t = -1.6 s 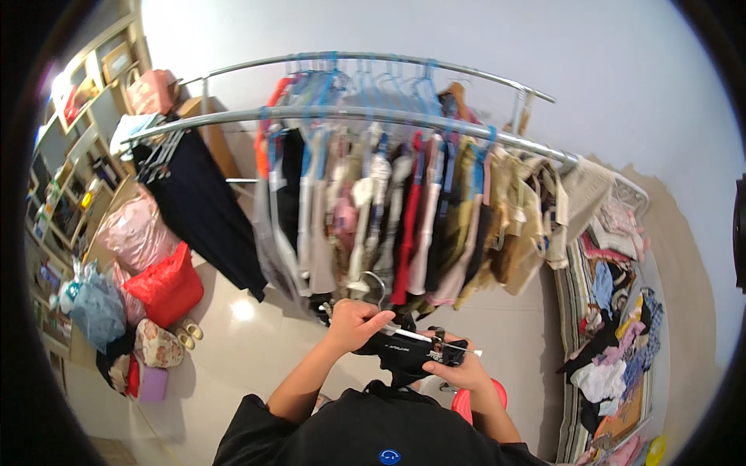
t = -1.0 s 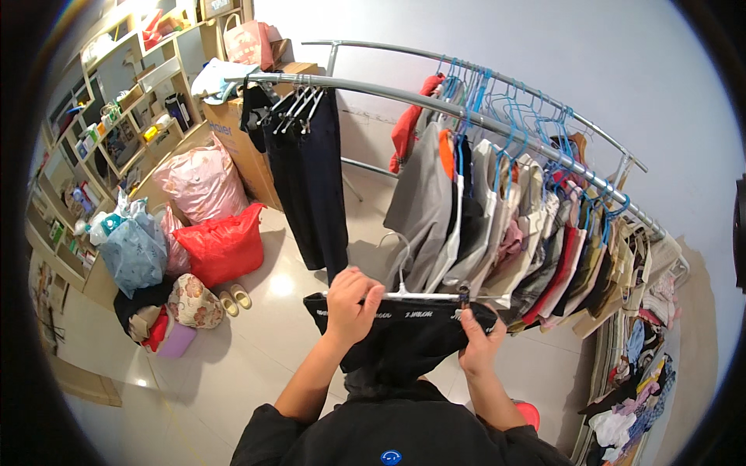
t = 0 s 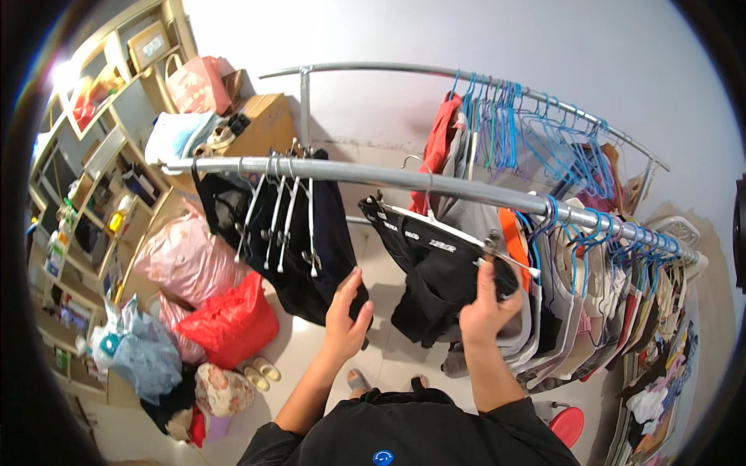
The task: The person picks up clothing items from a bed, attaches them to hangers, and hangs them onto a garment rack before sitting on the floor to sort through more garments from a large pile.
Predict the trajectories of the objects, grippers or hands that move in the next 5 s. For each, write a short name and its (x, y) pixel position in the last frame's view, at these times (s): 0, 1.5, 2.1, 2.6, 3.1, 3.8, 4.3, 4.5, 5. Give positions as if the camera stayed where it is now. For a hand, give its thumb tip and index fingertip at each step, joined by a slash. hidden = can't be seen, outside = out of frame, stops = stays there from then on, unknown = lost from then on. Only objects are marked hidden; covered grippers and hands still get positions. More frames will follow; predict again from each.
black pants on a clip hanger: (436, 266) (351, 265) stops
red and grey garments on blue hangers: (449, 140) (458, 142) (458, 133) (419, 111) (429, 82) stops
green and purple hangers: (487, 128) (487, 128) (487, 128) (487, 128) (493, 131) (489, 135) (472, 120) (461, 117) (464, 132)
left hand: (369, 305)/(359, 274) (423, 145)/(443, 139) (455, 150)/(474, 142) (374, 137)/(384, 129) (402, 142)/(410, 135) (493, 145)/(489, 148) (470, 120)/(472, 131) (457, 109)/(459, 120) (456, 126)/(455, 129)
right hand: (486, 266)/(491, 259) (543, 208)/(540, 202) (489, 174)/(485, 168) (500, 176)/(495, 168) (500, 165)/(511, 150) (483, 164)/(483, 159) (500, 133)/(493, 130) (497, 137)/(489, 133) (509, 140)/(500, 134)

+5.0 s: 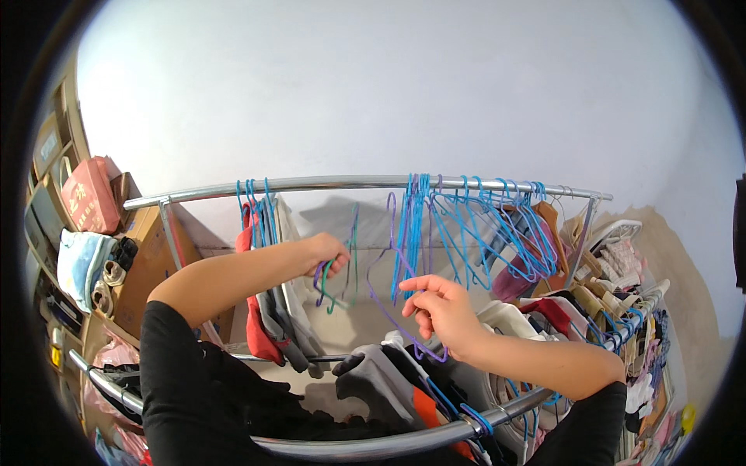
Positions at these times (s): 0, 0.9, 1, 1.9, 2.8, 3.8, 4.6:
green and purple hangers: (356, 268) (461, 258) (476, 275) outside hidden outside (647, 445)
left hand: (347, 252)/(346, 257) (374, 305)/(374, 293) (422, 354)/(423, 329) unknown
right hand: (416, 299)/(403, 287) (611, 363)/(611, 352) (615, 383)/(617, 376) unknown

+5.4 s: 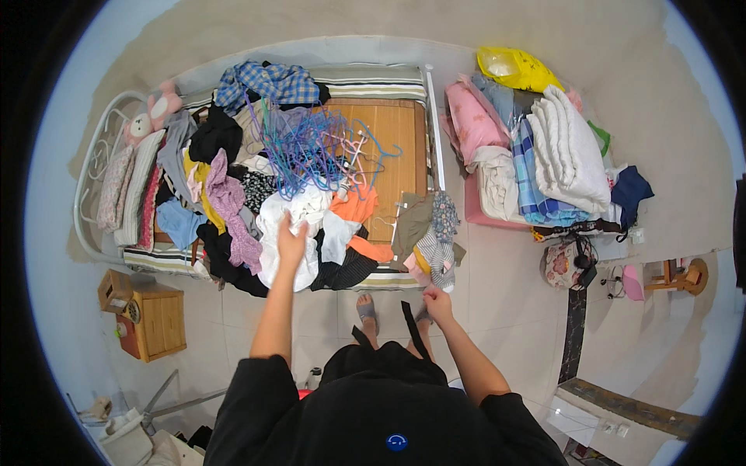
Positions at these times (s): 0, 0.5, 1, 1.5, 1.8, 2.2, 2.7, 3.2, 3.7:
olive shorts on a clip hanger: (413, 224) (413, 224) (409, 231) (435, 231) (462, 254) (457, 284) (414, 386) (429, 462) outside
red wire hanger with small garments: (436, 241) (436, 241) (437, 241) (445, 248) (467, 274) (470, 306) (406, 408) outside outside
left hand: (306, 224)/(288, 212) (375, 281)/(370, 276) (398, 252)/(392, 254) (427, 256)/(421, 254) (448, 281)/(445, 277) (443, 308)/(439, 302) (370, 423)/(363, 414) outside outside
right hand: (425, 296)/(423, 294) (421, 276)/(429, 263) (418, 288)/(424, 268) (448, 281)/(448, 278) (503, 273)/(500, 270) (500, 278)/(508, 259) (456, 389)/(460, 365) outside outside

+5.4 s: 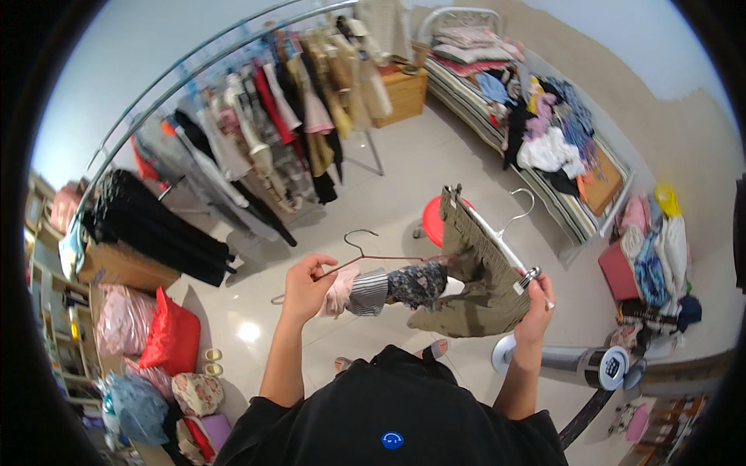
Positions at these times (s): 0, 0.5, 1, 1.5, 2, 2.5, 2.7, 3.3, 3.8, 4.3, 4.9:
olive shorts on a clip hanger: (480, 280) (329, 280) (223, 226) (184, 177) (172, 199) stops
red wire hanger with small garments: (375, 285) (204, 307) (159, 249) (137, 205) (140, 211) (152, 195) (157, 190) (160, 187) (175, 172) (159, 157) (152, 123)
left hand: (329, 277)/(332, 266) (198, 283)/(203, 271) (148, 242)/(149, 232) (143, 204)/(141, 201) (148, 199)/(146, 200) (153, 171)/(152, 172) (157, 177)/(161, 174) (148, 165)/(152, 158) (144, 170)/(144, 166) (131, 138)/(135, 138) (146, 149)/(147, 144)
right hand: (531, 283)/(525, 276) (296, 274)/(302, 265) (179, 192)/(182, 187) (138, 151)/(141, 144) (154, 180)/(161, 160) (178, 200)/(183, 199) (182, 199)/(186, 205) (193, 188)/(193, 195) (199, 172)/(200, 180) (171, 147)/(172, 150) (155, 114)/(157, 115)

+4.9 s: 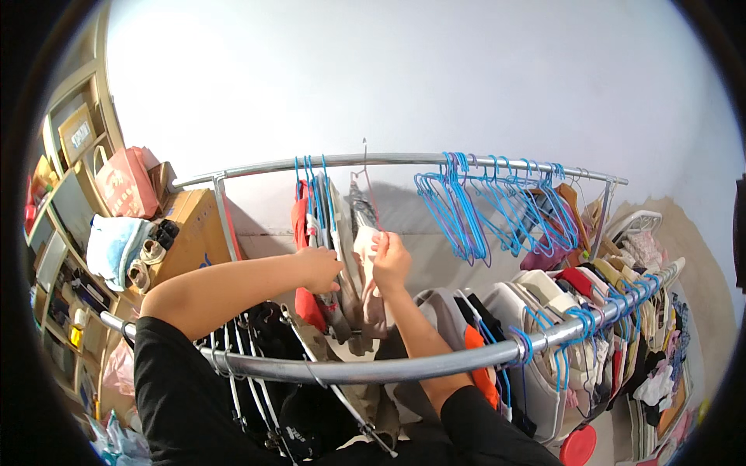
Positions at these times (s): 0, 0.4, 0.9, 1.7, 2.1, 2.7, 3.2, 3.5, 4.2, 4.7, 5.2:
blue and purple hangers: (445, 212) (445, 212) (445, 212) (441, 207) (438, 212) (426, 215) (506, 230) (545, 297) outside hidden hidden
left hand: (334, 292)/(331, 273) (337, 295)/(340, 278) (382, 290)/(403, 267) (433, 263)/(432, 252) (435, 257)/(434, 255) (429, 256)/(428, 253) (417, 229)/(426, 191) (473, 286)/(501, 227) outside outside unknown
right hand: (380, 236)/(378, 236) (355, 235)/(357, 238) (418, 362)/(421, 326) (458, 253)/(464, 250) (446, 252)/(463, 246) (445, 217)/(445, 223) (582, 259)/(571, 266) (622, 391)/(609, 390) unknown

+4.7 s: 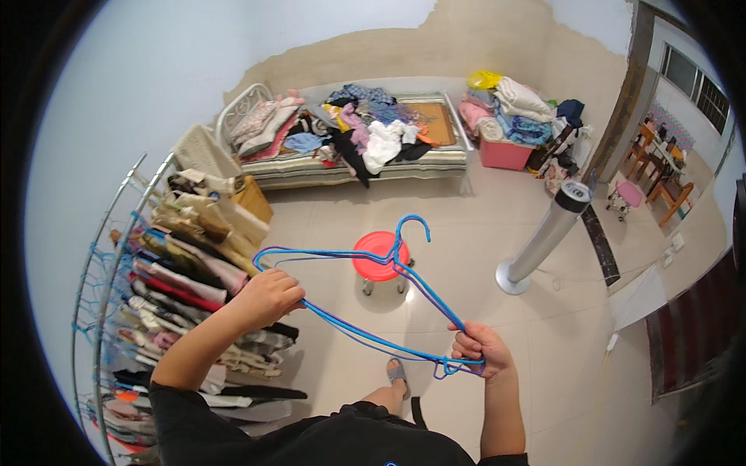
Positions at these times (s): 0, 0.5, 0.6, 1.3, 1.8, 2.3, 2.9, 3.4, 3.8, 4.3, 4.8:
blue and purple hangers: (373, 301) (447, 219) (453, 210) (415, 161) (382, 134) (393, 137) (400, 117) (384, 112) hidden hidden hidden
left hand: (301, 309)/(295, 301) (399, 222)/(401, 210) (406, 208)/(409, 196) (370, 186)/(363, 174) (343, 151)/(334, 156) (351, 129)/(351, 130) (381, 135)/(377, 137) (371, 161)/(368, 157) (364, 178)/(367, 170) (364, 185)/(365, 178) (367, 176)/(368, 166)
right hand: (468, 322)/(451, 327) (515, 246)/(508, 248) (512, 235)/(507, 237) (447, 162)/(441, 165) (411, 127)/(405, 131) (427, 124)/(421, 124) (417, 113)/(414, 115) (389, 150)/(393, 147) (383, 181)/(382, 172) (384, 180)/(381, 175) (385, 171)/(383, 167)

